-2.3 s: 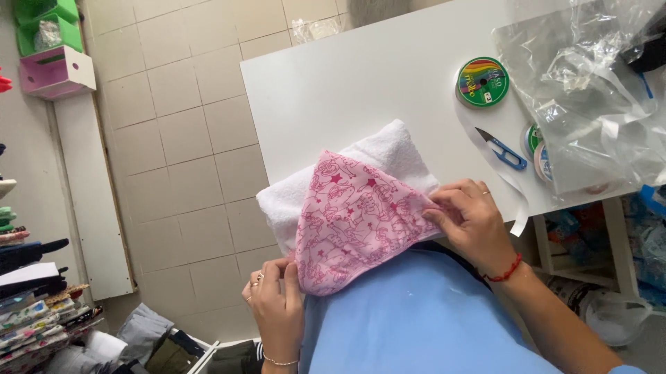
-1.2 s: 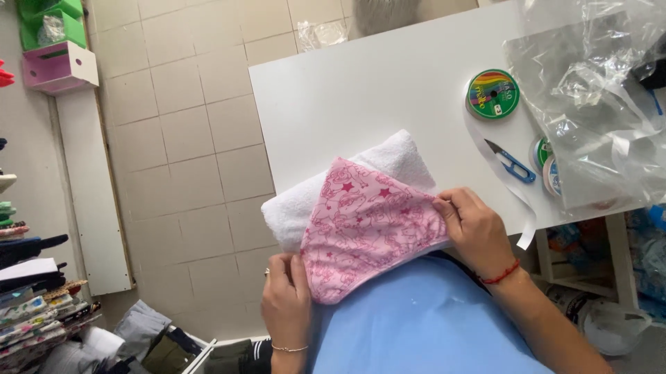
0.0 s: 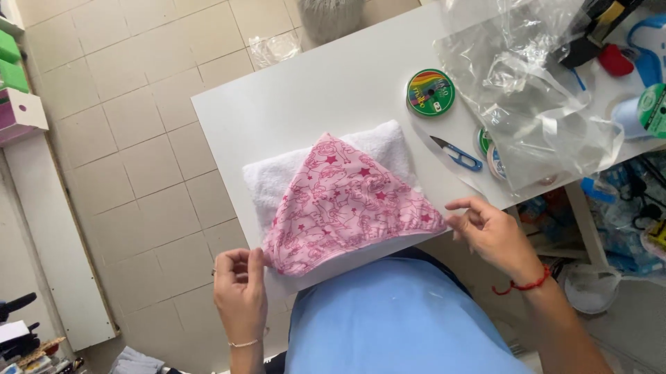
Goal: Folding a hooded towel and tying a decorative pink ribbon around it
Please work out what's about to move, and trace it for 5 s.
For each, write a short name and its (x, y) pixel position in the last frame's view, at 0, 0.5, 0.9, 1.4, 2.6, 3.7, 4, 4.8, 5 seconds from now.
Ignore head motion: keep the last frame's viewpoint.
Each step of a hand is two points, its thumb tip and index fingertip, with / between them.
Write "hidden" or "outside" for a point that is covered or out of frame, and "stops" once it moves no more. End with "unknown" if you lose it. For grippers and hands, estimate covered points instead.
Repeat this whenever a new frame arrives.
white towel with pink hood: (341, 197) (341, 202) (336, 205) (330, 207) (329, 203) (331, 209) (330, 205) (330, 209) (332, 211)
left hand: (258, 251)/(256, 261) (288, 265)/(273, 263) (274, 275)/(265, 267) (280, 268)/(275, 270) (262, 264)/(266, 273) (251, 281)/(250, 270) (264, 273)/(264, 270) (297, 279)/(289, 277) (295, 289)/(291, 289)
right hand: (447, 216)/(444, 213) (445, 226)/(442, 225) (436, 224)/(429, 210) (417, 234)/(416, 222) (424, 222)/(423, 216) (435, 242)/(437, 220) (436, 228)/(436, 220) (415, 234)/(423, 218) (430, 227)/(426, 224)

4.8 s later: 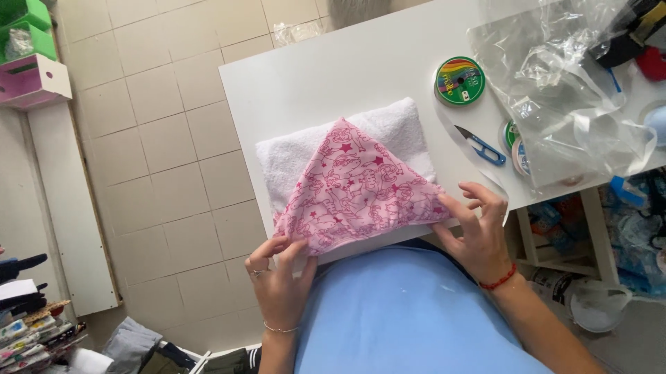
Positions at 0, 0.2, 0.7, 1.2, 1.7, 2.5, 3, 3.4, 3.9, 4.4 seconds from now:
left hand: (308, 249)/(302, 244) (306, 258)/(303, 256) (381, 243)/(369, 226) (401, 229)/(402, 225) (305, 232)/(288, 231) (290, 233)/(284, 238) (276, 231)/(278, 237) (351, 240)/(343, 202) (325, 239)/(328, 226) (333, 205)/(306, 165)
right hand: (431, 216)/(443, 197) (448, 209)/(446, 203) (437, 206)/(457, 185) (431, 183)/(447, 179) (438, 224)/(439, 188) (418, 183)/(424, 168) (429, 181)/(418, 177) (371, 212)/(364, 183) (400, 189)/(392, 167) (400, 175)/(397, 145)

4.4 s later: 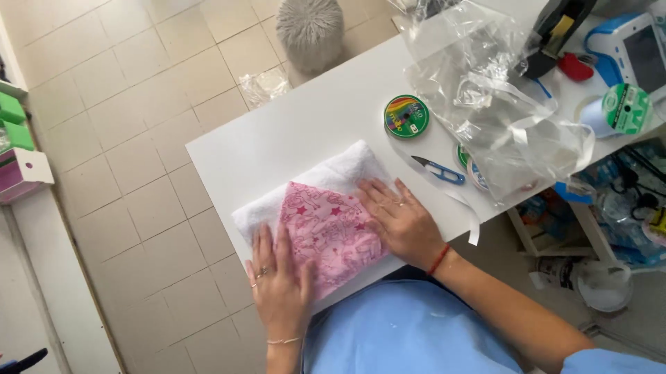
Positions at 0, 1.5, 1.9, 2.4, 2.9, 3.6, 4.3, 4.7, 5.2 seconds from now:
pink ribbon spool with blue label: (478, 173) hidden hidden (522, 165) (525, 184) (494, 201) (409, 238) (422, 208) (486, 162)
length of pink ribbon: hidden hidden hidden hidden hidden hidden hidden (397, 235) (388, 214)
clear plastic bags: (494, 109) (494, 109) (489, 100) (484, 89) (496, 98) (490, 96) stops
left hand: (311, 259)/(279, 227) (489, 192)/(549, 166) (506, 170)/(530, 151) (532, 155)/(530, 139) (556, 165)/(546, 149) (481, 228)/(480, 199) (353, 236)/(367, 246) (345, 238)/(360, 243) (258, 259)/(257, 264)
right hand: (368, 220)/(359, 192) (575, 211)/(574, 206) (534, 210)/(534, 201) (537, 165)/(557, 153) (552, 191)/(562, 192) (522, 205)/(514, 187) (421, 221)/(407, 181) (427, 211)/(400, 169) (501, 154)/(490, 104)

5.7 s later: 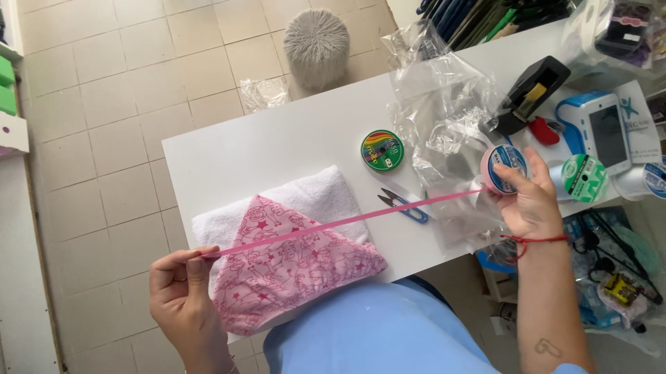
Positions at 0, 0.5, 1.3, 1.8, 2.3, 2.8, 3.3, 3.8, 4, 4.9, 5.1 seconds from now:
pink ribbon spool with blue label: (505, 169) (541, 151) (484, 169) stops
length of pink ribbon: (349, 220) (326, 210) (269, 190) (272, 187) (248, 199) (207, 213) (170, 219) (208, 207) (208, 205) (246, 189) (240, 191)
left hand: (194, 256)/(195, 255) (111, 261)/(111, 266) (116, 222)/(115, 222) (142, 246)/(140, 248) (163, 266)/(159, 249) (184, 243)/(189, 248) (218, 263)/(229, 264) (269, 252)/(264, 245) (268, 253)/(259, 256) (308, 270)/(305, 272) (299, 268)/(300, 270)
right hand: (499, 167)/(527, 145) (533, 151)/(572, 137) (350, 179)/(347, 167) (336, 161)/(335, 154) (353, 204)/(353, 199) (339, 211)/(336, 205) (226, 273)/(221, 269) (272, 257)/(269, 250) (272, 258)/(267, 253) (313, 265)/(320, 269) (332, 245)/(336, 254)

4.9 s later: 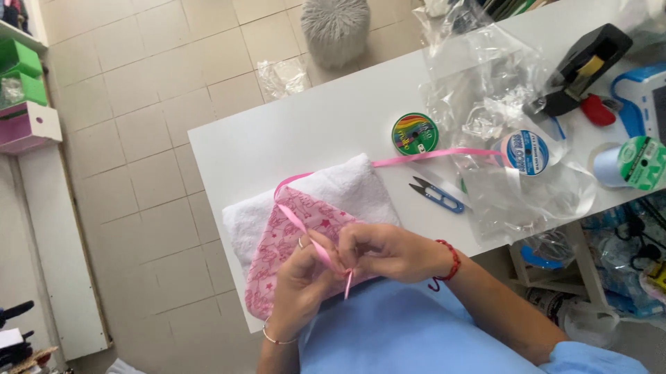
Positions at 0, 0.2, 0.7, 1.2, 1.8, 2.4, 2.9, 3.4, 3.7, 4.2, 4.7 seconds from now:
white towel with pink hood: (310, 226) (310, 226) (310, 226) (310, 226) (315, 245) (341, 243) (309, 173) stops
pink ribbon spool with blue label: (526, 153) (526, 153) (526, 153) (526, 153) (526, 153) (526, 153) (526, 153) (526, 153) (526, 153) (487, 140) (445, 127)
length of pink ribbon: (283, 189) (277, 191) (298, 181) (283, 187) (300, 176) (300, 176) (300, 176) (221, 212) (198, 217) (141, 236) (142, 234)
left hand: (344, 267)/(340, 269) (334, 264)/(335, 267) (295, 253)/(294, 245) (236, 264)/(239, 262) (233, 287)/(237, 269) (294, 301)/(281, 288) (261, 220)/(245, 219) (229, 214)/(220, 215) (185, 219)/(179, 222) (78, 246)/(77, 251) (44, 263)/(45, 266)
right hand: (349, 263)/(357, 267) (369, 242)/(374, 252) (604, 148)/(601, 149) (447, 171)/(445, 161) (362, 254)/(378, 219) (397, 254)/(401, 199) (379, 178)/(387, 157) (410, 166)/(411, 151) (421, 162)/(426, 159) (441, 131)/(446, 140) (464, 147)/(477, 160)

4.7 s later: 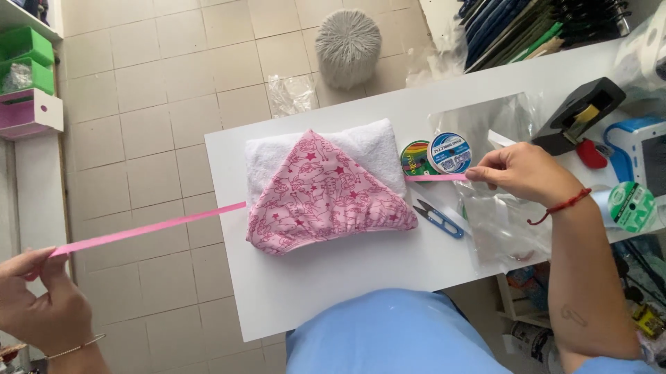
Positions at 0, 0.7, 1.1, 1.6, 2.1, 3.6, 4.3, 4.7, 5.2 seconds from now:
pink ribbon spool with blue label: (450, 153) (401, 177) stops
length of pink ribbon: (172, 222) (261, 208) (273, 194) (265, 200) (280, 199) (327, 195) (333, 199) (323, 191) (332, 194)
left hand: (49, 247)/(49, 251) (357, 171)/(353, 169) (373, 165)/(357, 160) (389, 171)/(383, 167) (392, 182)/(395, 172) (331, 182)/(325, 184) (330, 185)/(327, 188) (333, 190)/(325, 186) (344, 198)/(334, 194)
right hand: (467, 172)/(478, 186) (409, 175)/(412, 178) (380, 182)/(382, 185) (399, 178)/(401, 179) (405, 160)/(401, 161) (351, 164)/(344, 163) (347, 161)/(346, 161) (345, 197)/(345, 193) (344, 193)/(352, 190)

